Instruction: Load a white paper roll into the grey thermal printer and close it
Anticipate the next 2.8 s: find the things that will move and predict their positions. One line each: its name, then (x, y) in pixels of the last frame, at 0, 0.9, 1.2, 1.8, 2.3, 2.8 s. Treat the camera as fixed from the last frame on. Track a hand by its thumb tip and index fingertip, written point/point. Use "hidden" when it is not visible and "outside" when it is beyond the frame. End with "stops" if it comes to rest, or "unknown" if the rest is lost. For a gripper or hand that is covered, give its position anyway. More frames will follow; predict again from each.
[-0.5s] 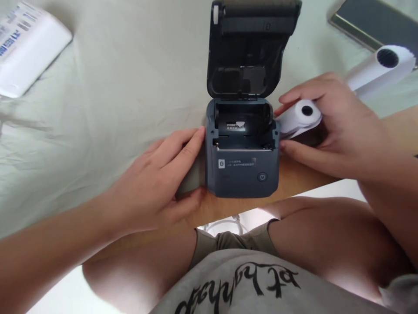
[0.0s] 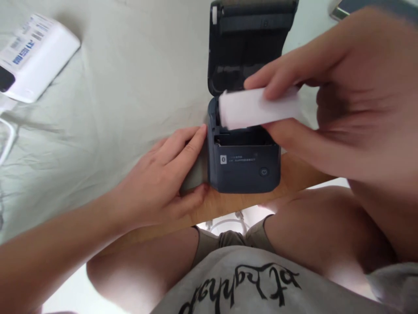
white paper roll with small core: (258, 107) (245, 143) (244, 148) (247, 164) stops
left hand: (200, 182)/(215, 123) (196, 178)/(232, 164) (192, 181)/(231, 176) (196, 176)/(223, 141) (198, 176)/(212, 125) (196, 176)/(212, 121)
right hand: (263, 113)/(255, 108) (276, 94)/(259, 90) (309, 82)/(291, 33) (242, 132)/(238, 105) (263, 117)/(254, 91) (265, 132)/(242, 90)

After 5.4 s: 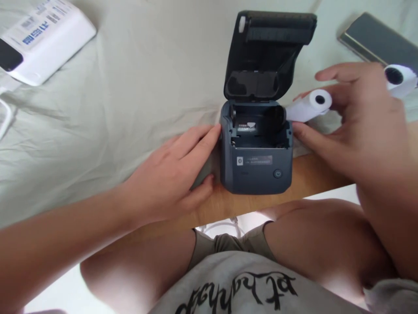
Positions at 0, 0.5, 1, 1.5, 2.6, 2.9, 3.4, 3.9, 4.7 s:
white paper roll with wide core: (397, 81) (322, 111) (291, 124) (258, 118) (261, 166) (259, 163) stops
left hand: (207, 171)/(229, 129) (205, 168)/(226, 127) (206, 172)/(230, 126) (207, 171)/(229, 127) (201, 171)/(247, 159) (202, 172)/(243, 139) (205, 171)/(225, 123) (207, 182)/(229, 126) (207, 183)/(231, 122)

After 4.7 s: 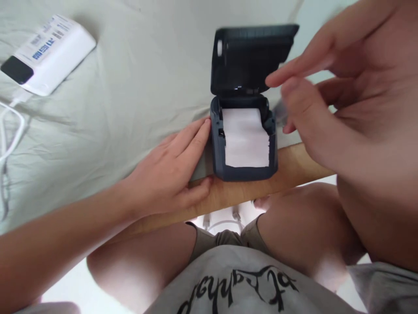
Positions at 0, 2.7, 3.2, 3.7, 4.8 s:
white paper roll with small core: (294, 98) (294, 98) (271, 101) (250, 103) (245, 156)
left hand: (204, 177)/(221, 119) (208, 178)/(219, 119) (208, 178)/(219, 120) (207, 179)/(223, 120) (200, 171)/(236, 158)
right hand: (276, 85)/(260, 91) (302, 100)/(300, 54) unknown

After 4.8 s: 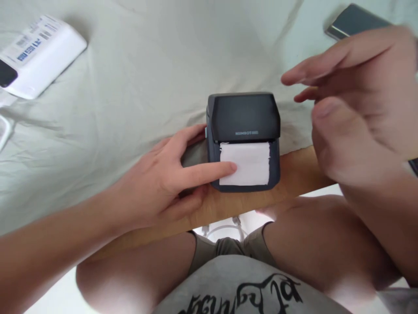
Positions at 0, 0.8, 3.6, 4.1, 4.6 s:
white paper roll with small core: (244, 163) (297, 104) stops
white paper roll with wide core: (363, 85) (363, 85) hidden hidden (265, 106)
left hand: (195, 180)/(234, 167) (200, 181)/(213, 121) (209, 191)/(218, 138) (208, 186)/(213, 138) (208, 188)/(217, 138)
right hand: (297, 116)/(275, 88) (286, 145)/(260, 94) unknown

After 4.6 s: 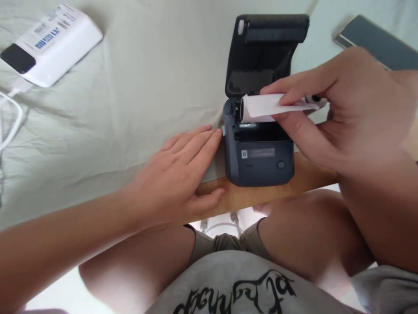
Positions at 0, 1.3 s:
white paper roll with wide core: (278, 106) (264, 158)
left hand: (216, 182)/(228, 134) (212, 184)/(252, 168)

